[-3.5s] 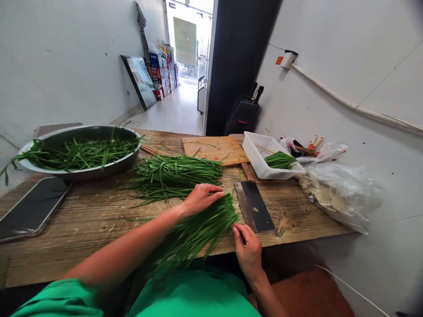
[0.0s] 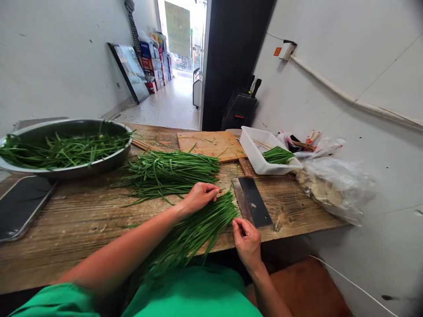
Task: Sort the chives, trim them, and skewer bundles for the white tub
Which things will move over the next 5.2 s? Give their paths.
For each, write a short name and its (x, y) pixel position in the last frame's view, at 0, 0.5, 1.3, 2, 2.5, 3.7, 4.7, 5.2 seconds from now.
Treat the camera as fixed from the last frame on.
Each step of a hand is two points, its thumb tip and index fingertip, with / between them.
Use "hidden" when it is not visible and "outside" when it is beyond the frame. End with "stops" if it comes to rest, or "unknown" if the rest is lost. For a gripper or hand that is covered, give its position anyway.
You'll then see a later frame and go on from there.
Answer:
left hand: (220, 190)/(220, 198) (220, 191)/(221, 197) (212, 190)/(215, 190) (205, 189)/(207, 190) (217, 190)/(219, 192) (216, 194)/(221, 194) (217, 192)/(219, 191) (216, 192)/(219, 192)

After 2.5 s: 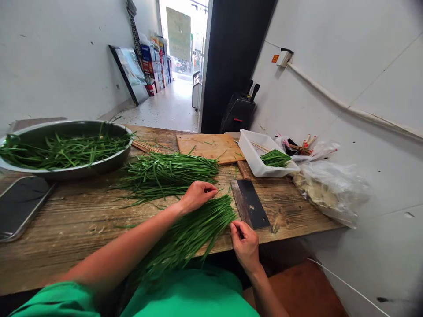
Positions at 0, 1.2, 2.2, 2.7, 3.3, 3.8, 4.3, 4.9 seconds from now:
left hand: (217, 192)/(218, 194) (215, 195)/(221, 195) (217, 193)/(218, 193) (216, 194)/(218, 194) (217, 194)/(219, 193) (218, 196)/(221, 195) (204, 190)/(203, 192) (215, 194)/(218, 194)

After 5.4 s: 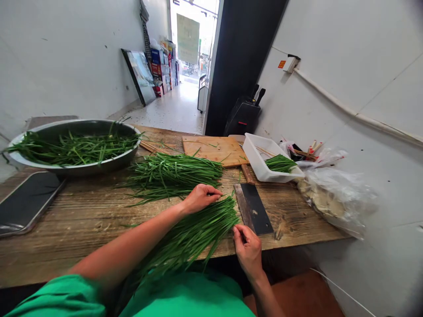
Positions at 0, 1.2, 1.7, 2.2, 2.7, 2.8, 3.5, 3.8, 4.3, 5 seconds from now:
left hand: (220, 197)/(223, 196) (206, 191)/(205, 193) (208, 192)/(207, 193) (216, 194)/(219, 194) (219, 198)/(221, 198) (219, 198)/(221, 197) (220, 197)/(223, 197) (220, 201)/(226, 200) (213, 197)/(213, 199) (220, 196)/(221, 197)

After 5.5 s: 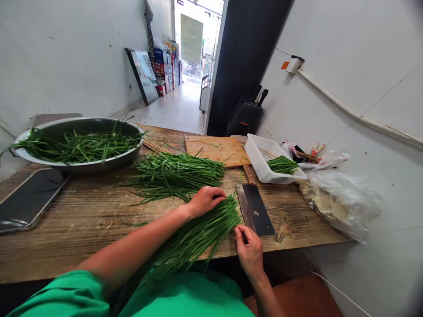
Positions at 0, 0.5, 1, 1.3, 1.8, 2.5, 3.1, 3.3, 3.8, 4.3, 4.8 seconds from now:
left hand: (224, 199)/(227, 200) (205, 189)/(205, 190) (212, 191)/(212, 191) (210, 189)/(208, 193) (221, 197)/(224, 197) (221, 197)/(225, 197) (212, 185)/(218, 185) (210, 190)/(210, 192) (217, 191)/(221, 189) (225, 196)/(225, 196) (227, 195)/(224, 198)

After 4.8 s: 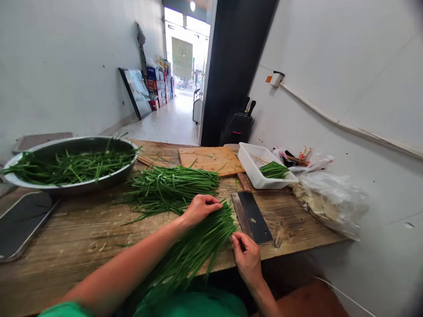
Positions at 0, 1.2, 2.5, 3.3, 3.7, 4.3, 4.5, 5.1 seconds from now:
bundle of chives on a bamboo skewer: (197, 242) (179, 237) (190, 235) (190, 237) (189, 239) (190, 239) (190, 241) (191, 243)
left hand: (223, 206)/(220, 209) (205, 196)/(203, 198) (207, 196)/(207, 197) (207, 197)/(209, 195) (208, 196)/(212, 194) (205, 194)/(210, 193) (203, 200)/(204, 202) (202, 199)/(201, 203)
right hand: (235, 240)/(230, 240) (214, 226)/(211, 229) (225, 233)/(220, 229) (224, 232)/(219, 230) (224, 233)/(219, 230) (227, 239)/(222, 236) (229, 247)/(224, 242) (230, 246)/(225, 243)

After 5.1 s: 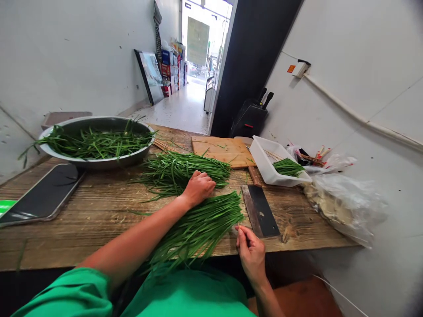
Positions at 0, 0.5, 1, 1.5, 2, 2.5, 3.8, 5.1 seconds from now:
left hand: (214, 186)/(212, 189) (215, 185)/(218, 183) (221, 186)/(223, 186) (225, 190)/(228, 189) (226, 190)/(227, 189) (225, 191)/(227, 190) (221, 186)/(224, 184) (226, 191)/(228, 191)

